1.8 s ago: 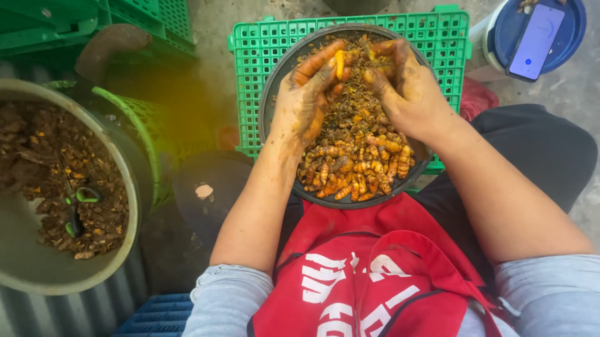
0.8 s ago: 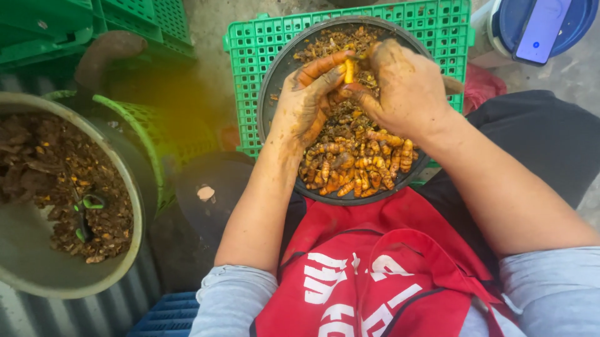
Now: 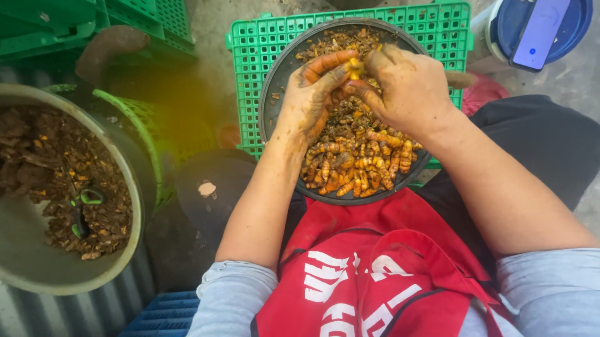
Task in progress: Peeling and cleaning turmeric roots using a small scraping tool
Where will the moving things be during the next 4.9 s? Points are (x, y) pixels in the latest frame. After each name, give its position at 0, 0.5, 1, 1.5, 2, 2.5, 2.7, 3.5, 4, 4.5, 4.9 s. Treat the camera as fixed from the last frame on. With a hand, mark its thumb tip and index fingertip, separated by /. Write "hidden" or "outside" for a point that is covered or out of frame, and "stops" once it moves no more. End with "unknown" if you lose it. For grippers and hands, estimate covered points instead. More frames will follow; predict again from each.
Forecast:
small knife with wooden handle: (369, 73) (364, 84) (372, 67) (365, 80) (373, 61) (360, 67) (361, 64) (374, 87) (381, 98) (379, 104) (353, 97)
left hand: (347, 70)/(351, 56) (349, 72)/(349, 59) (350, 74)/(355, 54) (348, 74)/(356, 51) (347, 67)/(350, 48) (344, 69)/(345, 46) (344, 68)/(345, 47) (350, 71)/(350, 56) (351, 164)/(350, 151) (383, 19)/outside (334, 110)/(324, 95)
right hand: (353, 83)/(376, 70) (344, 93)/(378, 87) (352, 87)/(382, 66) (349, 90)/(377, 81) (366, 70)/(376, 49) (363, 74)/(356, 34) (364, 72)/(354, 32) (364, 72)/(357, 44) (375, 105)/(387, 106) (374, 106)/(384, 107) (355, 104)/(363, 99)

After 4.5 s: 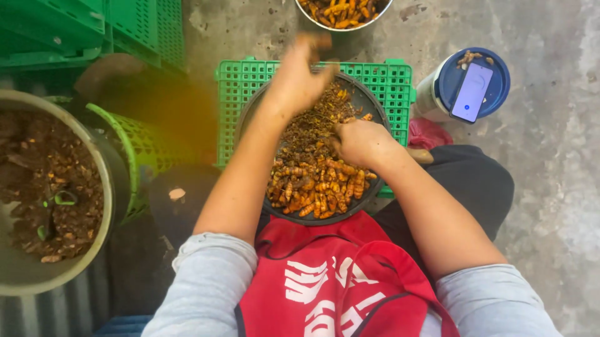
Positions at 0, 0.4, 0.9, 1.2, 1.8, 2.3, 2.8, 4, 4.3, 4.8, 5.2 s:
small knife with wooden handle: (337, 137) (315, 128) (320, 141) (322, 141) (336, 131) (331, 121) (325, 114) (318, 123) (312, 133) (325, 122) (303, 127)
tapered ridged turmeric root: hidden hidden hidden hidden (279, 146) (283, 126) (294, 112) (287, 114) (285, 121) (291, 114) (289, 112)
left hand: (334, 70)/(328, 41) (299, 138)/(292, 126) (284, 163)/(275, 141) (264, 166)/(276, 153) (276, 153)/(280, 140) (280, 113)/(297, 105) (274, 86)/(306, 88) (245, 89)/(298, 89) (245, 94)/(297, 97) (250, 86)/(304, 87) (261, 88)/(303, 87)
right hand: (332, 137)/(343, 140) (316, 134)/(325, 132) (340, 138)/(311, 116) (328, 146)/(336, 126) (357, 131)/(349, 126) (337, 134)/(336, 122) (330, 132)/(335, 123) (324, 141)/(333, 138) (317, 153)/(324, 145) (325, 135)/(332, 129) (316, 141)/(310, 120)

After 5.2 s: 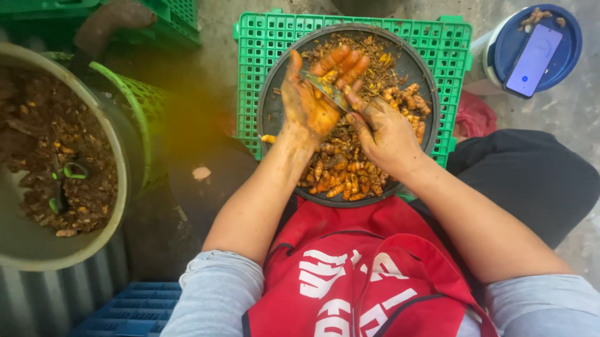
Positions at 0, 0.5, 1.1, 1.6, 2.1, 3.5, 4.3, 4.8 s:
small knife with wooden handle: (339, 100) (335, 95) (335, 97) (338, 88) (347, 94) (359, 80) (356, 76) (378, 50)
tapered ridged turmeric root: (325, 81) (320, 86) (324, 80) (320, 87) (326, 71) (327, 64) (332, 71) (339, 69)
left hand: (293, 50)/(345, 51) (288, 64)/(335, 58) (290, 58)/(336, 50) (293, 63)/(327, 49) (324, 92)/(329, 35) (325, 65)/(340, 33) (331, 78)/(343, 44) (331, 81)/(345, 47)
right hand: (354, 117)/(347, 92) (347, 114)/(343, 87) (349, 116)/(342, 90) (350, 105)/(348, 77) (362, 111)/(353, 92) (373, 98)/(365, 74) (367, 95)/(366, 65) (388, 70)/(388, 61)

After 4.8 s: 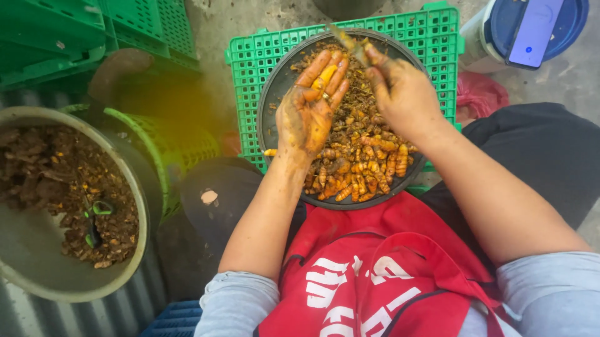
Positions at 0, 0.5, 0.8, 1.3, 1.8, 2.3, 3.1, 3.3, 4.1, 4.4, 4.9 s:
small knife with wooden handle: (359, 53) (347, 69) (344, 79) (342, 84) (343, 88) (357, 51) (356, 51) (357, 64) (343, 76) (341, 79) (334, 94)
tapered ridged turmeric root: (324, 78) (325, 79) (313, 67) (320, 60) (322, 64) (340, 77) (346, 82) (337, 71) (326, 75) (326, 80) (321, 70)
left hand: (318, 91)/(327, 56) (318, 91)/(328, 58) (312, 74)/(318, 50) (324, 76)/(316, 45) (322, 77)/(317, 50) (340, 89)/(337, 65) (346, 92)/(349, 75) (331, 76)/(328, 60) (317, 68)/(323, 66) (318, 75)/(324, 72) (308, 75)/(324, 59)
right hand: (371, 71)/(371, 62) (360, 85)/(357, 60) (362, 96)/(352, 74) (360, 100)/(348, 77) (362, 103)/(348, 83) (375, 70)/(366, 48) (368, 69)/(366, 40) (369, 75)/(361, 55) (356, 92)/(347, 69) (357, 96)/(350, 75) (354, 111)/(342, 87)

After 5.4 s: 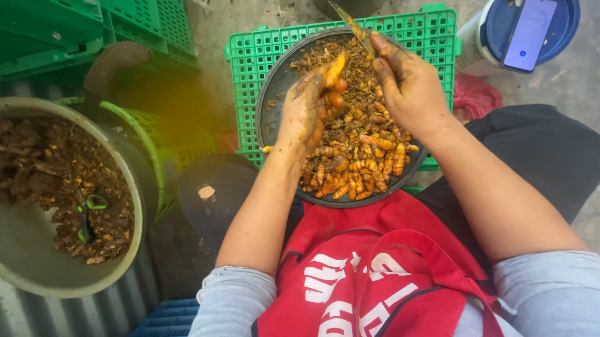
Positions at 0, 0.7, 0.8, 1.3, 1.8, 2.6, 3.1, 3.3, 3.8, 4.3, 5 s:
small knife with wooden handle: (364, 40) (339, 83) (336, 86) (363, 44) (337, 83) (355, 70) (361, 78) (358, 83) (364, 82) (360, 90) (363, 97)
tapered ridged turmeric root: (335, 70) (329, 60) (330, 66) (333, 71) (333, 68) (332, 69) (345, 87) (349, 97) (350, 95) (352, 103) (350, 104)
left hand: (325, 72)/(335, 66) (325, 74)/(327, 57) (324, 73)/(330, 63) (322, 70)/(336, 61) (319, 66)/(329, 68) (331, 69)/(323, 64) (340, 81)/(338, 74) (346, 85)/(344, 80) (340, 86)/(336, 82) (344, 87)/(343, 84) (346, 89)/(346, 87)
right hand: (378, 64)/(375, 35) (358, 100)/(346, 74) (357, 104)/(344, 79) (381, 66)/(374, 38) (357, 99)/(346, 74) (368, 80)/(369, 89) (350, 105)/(371, 91) (350, 109)/(375, 95) (344, 123)/(383, 94) (339, 117)/(376, 103) (347, 118)/(380, 103)

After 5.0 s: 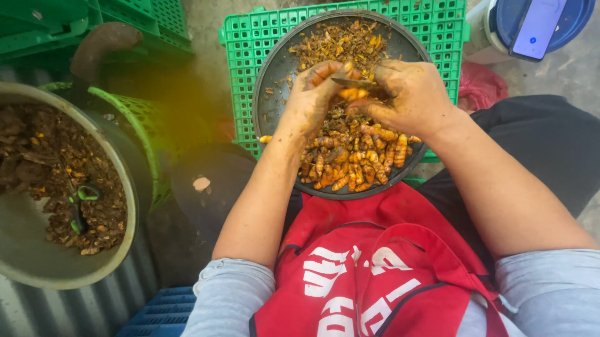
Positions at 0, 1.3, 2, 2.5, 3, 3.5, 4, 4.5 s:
small knife with wooden handle: (366, 85) (362, 83) (368, 85) (366, 90) (372, 85) (365, 99) (363, 85) (366, 82)
left hand: (348, 77)/(349, 74) (344, 77)/(352, 57) (341, 80)/(351, 57) (344, 75)/(352, 55) (342, 72)/(349, 55) (345, 74)/(352, 62) (345, 82)/(356, 63) (349, 84)/(359, 67)
right hand: (348, 108)/(384, 92) (348, 116)/(380, 89) (349, 113)/(388, 94) (347, 105)/(379, 95) (354, 114)/(381, 90) (348, 113)/(386, 103) (349, 118)/(380, 91) (351, 121)/(382, 90)

